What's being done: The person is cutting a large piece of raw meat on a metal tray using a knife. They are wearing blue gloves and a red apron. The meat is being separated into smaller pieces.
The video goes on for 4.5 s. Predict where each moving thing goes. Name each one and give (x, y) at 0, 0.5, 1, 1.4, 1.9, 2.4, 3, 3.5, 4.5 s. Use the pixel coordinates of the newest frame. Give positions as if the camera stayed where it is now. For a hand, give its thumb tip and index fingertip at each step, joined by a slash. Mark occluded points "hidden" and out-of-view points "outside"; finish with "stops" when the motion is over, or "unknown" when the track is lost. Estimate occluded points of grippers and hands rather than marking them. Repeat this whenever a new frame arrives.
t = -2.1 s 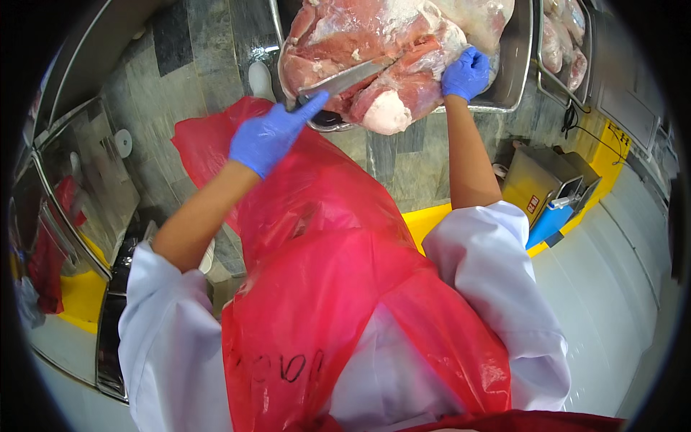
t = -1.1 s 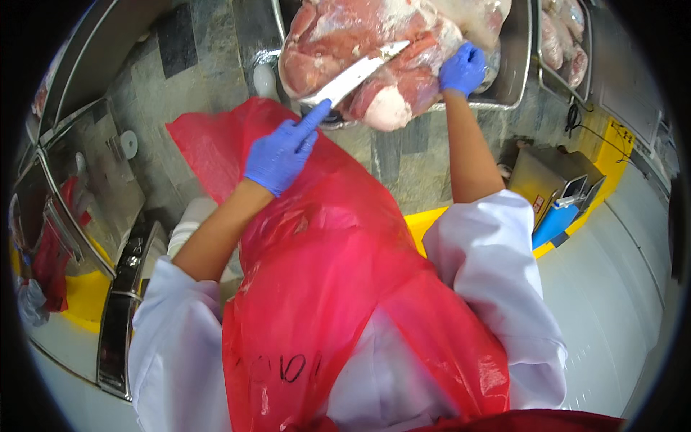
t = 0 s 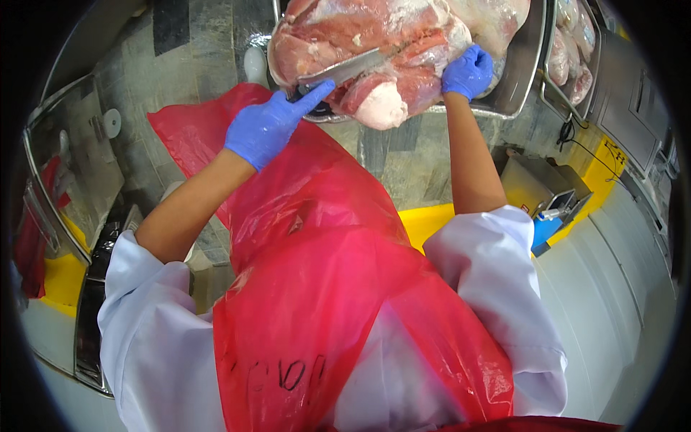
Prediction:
black-handled butcher knife: (327, 77) (344, 67) (347, 69) (342, 65) outside outside outside outside hidden
large unwrapped piece of raw meat: (368, 49) (368, 49) (368, 49) (368, 49) (367, 47) (370, 44) (370, 44) (373, 40) outside
left hand: (286, 111)/(330, 84) (321, 109)/(362, 69) (314, 114)/(358, 78) (301, 99)/(351, 70) outside (199, 21)/outside outside (192, 22)/outside unknown
right hand: (476, 43)/(470, 51) (469, 44)/(464, 49) (468, 45)/(463, 50) (468, 46)/(461, 52) (462, 46)/(454, 52) (493, 65)/(480, 71) (447, 91)/(441, 106) (394, 71)/(388, 81) unknown

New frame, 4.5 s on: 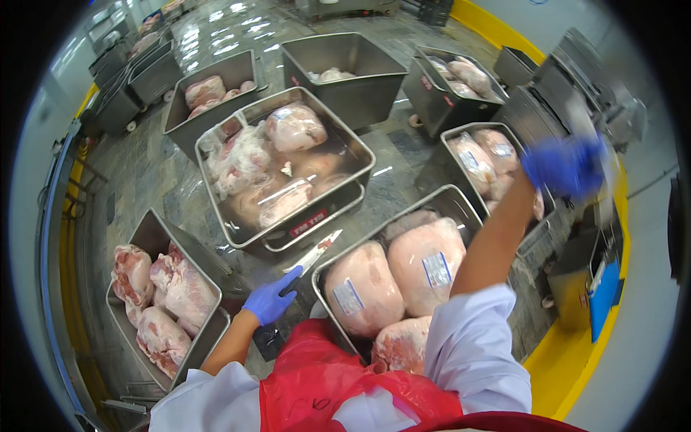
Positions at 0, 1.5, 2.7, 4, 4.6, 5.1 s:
black-handled butcher knife: (307, 260) (408, 313) (434, 351) (433, 329) (440, 320) (437, 312)
left hand: (292, 296)/(299, 266) (389, 304)/(404, 291) (435, 343)/(442, 331) (428, 322)/(436, 307) (437, 310)/(443, 297) (434, 297)/(439, 286)
right hand: (590, 145)/(585, 145) (411, 375)/(433, 381) (414, 381)/(416, 376) (414, 380)/(417, 375) (415, 385)/(415, 382) (422, 386)/(425, 388)

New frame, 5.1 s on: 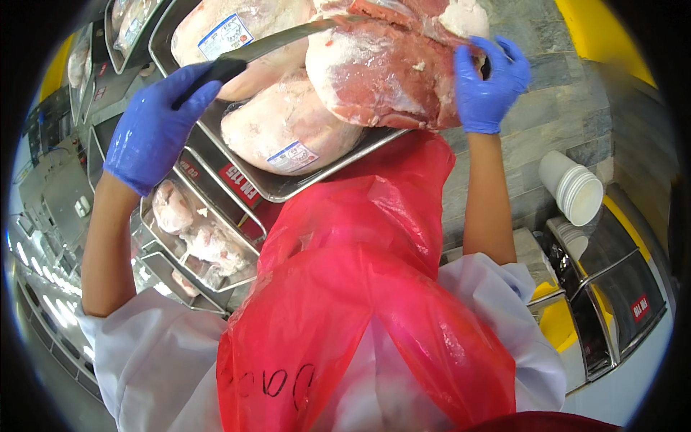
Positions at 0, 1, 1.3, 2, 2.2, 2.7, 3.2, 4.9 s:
black-handled butcher knife: (262, 46) (253, 82) (263, 73) (290, 38) (295, 34) (320, 71) (335, 84) (349, 95)
left hand: (213, 84)/(209, 67) (213, 125)/(211, 108) (223, 116)/(219, 94) (255, 61)/(247, 48) (256, 51)/(241, 48) (313, 110)/(292, 98) (325, 124)/(307, 101) (352, 137)/(334, 133)
right hand: (464, 46)/(471, 41) (400, 25)/(383, 7) (426, 28)/(424, 25) (473, 19)/(486, 4) outside (458, 0)/outside outside outside

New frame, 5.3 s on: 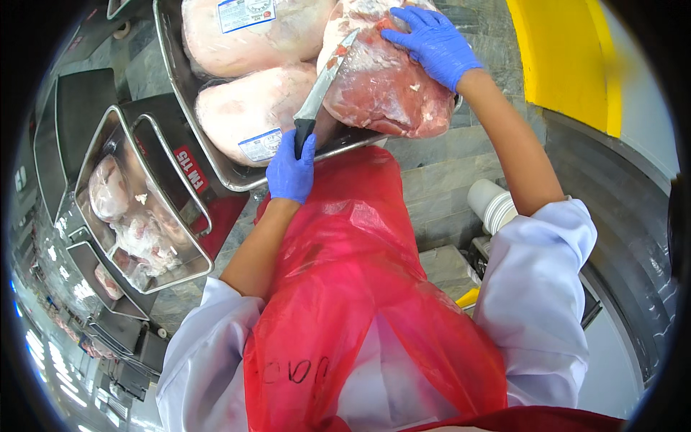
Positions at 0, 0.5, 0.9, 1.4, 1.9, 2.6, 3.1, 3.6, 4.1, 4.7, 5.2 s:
black-handled butcher knife: (317, 94) (321, 95) (301, 66) (317, 45) (369, 33) (339, 65) (329, 68) (358, 31) (411, 34) (423, 32) (410, 59)
left hand: (313, 137)/(297, 133) (313, 136)/(296, 130) (280, 98)/(259, 82) (290, 68)/(260, 47) (350, 45)/(308, 36) (331, 89)/(302, 88) (314, 93)/(292, 92) (321, 48)/(308, 29) (382, 14)/outside (400, 38)/(394, 18) (393, 114)/(402, 65)
right hand: (408, 42)/(390, 21) (412, 50)/(398, 38) (416, 55)/(407, 49) (407, 46)/(411, 45) (412, 42)/(414, 39) (411, 47)/(415, 43) (417, 42)/(419, 39) (414, 37)/(420, 36) (410, 39)/(415, 36) (397, 42)/(396, 40) (401, 45)/(400, 43)

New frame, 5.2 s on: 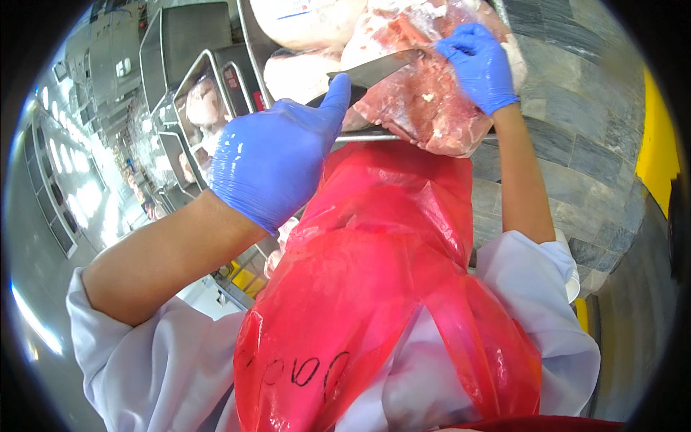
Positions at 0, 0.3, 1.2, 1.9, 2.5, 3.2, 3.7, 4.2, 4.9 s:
black-handled butcher knife: (365, 75) (359, 83) (363, 94) (359, 76) (391, 95) (360, 130) (360, 138) (324, 116) (294, 91)
large unwrapped piece of raw meat: (430, 73) (416, 69) (427, 71) (433, 72) (412, 76) (388, 82) (359, 107) (361, 97) (328, 111)
left hand: (327, 132)/(346, 83) (331, 140)/(352, 91) (347, 136)/(352, 107) (328, 99)/(342, 71) (372, 138)/(373, 107) (352, 178)/(341, 147) (353, 183)/(343, 151) (318, 158)/(312, 125) (278, 116)/(283, 94)
right hand: (439, 46)/(443, 44) (456, 34)/(462, 31) (513, 8)/outside (512, 14)/(511, 16) (510, 16)/(522, 11) (470, 59)/(457, 48) (431, 28)/(430, 21) outside (516, 21)/(524, 25)

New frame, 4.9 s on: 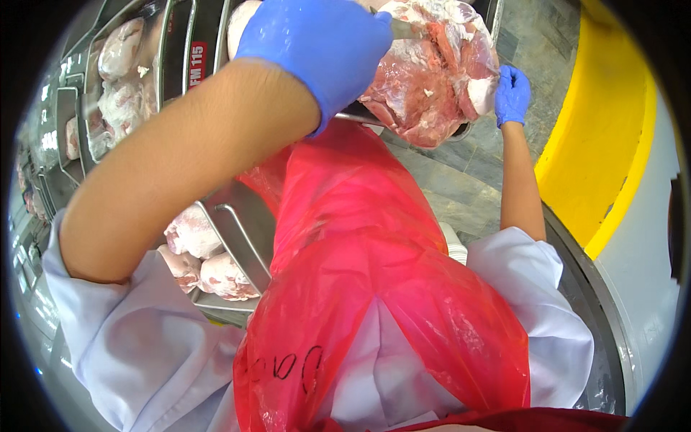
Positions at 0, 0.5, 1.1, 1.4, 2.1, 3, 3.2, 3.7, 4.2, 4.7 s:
black-handled butcher knife: (396, 29) (415, 8) outside (377, 6) (356, 22) (364, 8) outside outside outside (361, 33)
large unwrapped piece of raw meat: (426, 69) (451, 60) (446, 46) (444, 37) (423, 55) (427, 62) (420, 65) (429, 63) (424, 66) (424, 66)
left hand: (355, 40)/(363, 23) (368, 17)/outside (340, 13)/outside (321, 22)/(365, 4) (315, 34)/(339, 16) (315, 14)/(344, 0) (321, 1)/outside outside outside (301, 20)/(334, 0)
right hand: (500, 62)/(502, 65) (495, 75)/(493, 80) (493, 76)/(492, 81) (498, 83)/(497, 87) (498, 88)/(501, 94) (500, 100)/(497, 103) (496, 103)/(490, 105) (507, 99)/(506, 100) (477, 129)/(490, 133) (464, 112)/(467, 115)

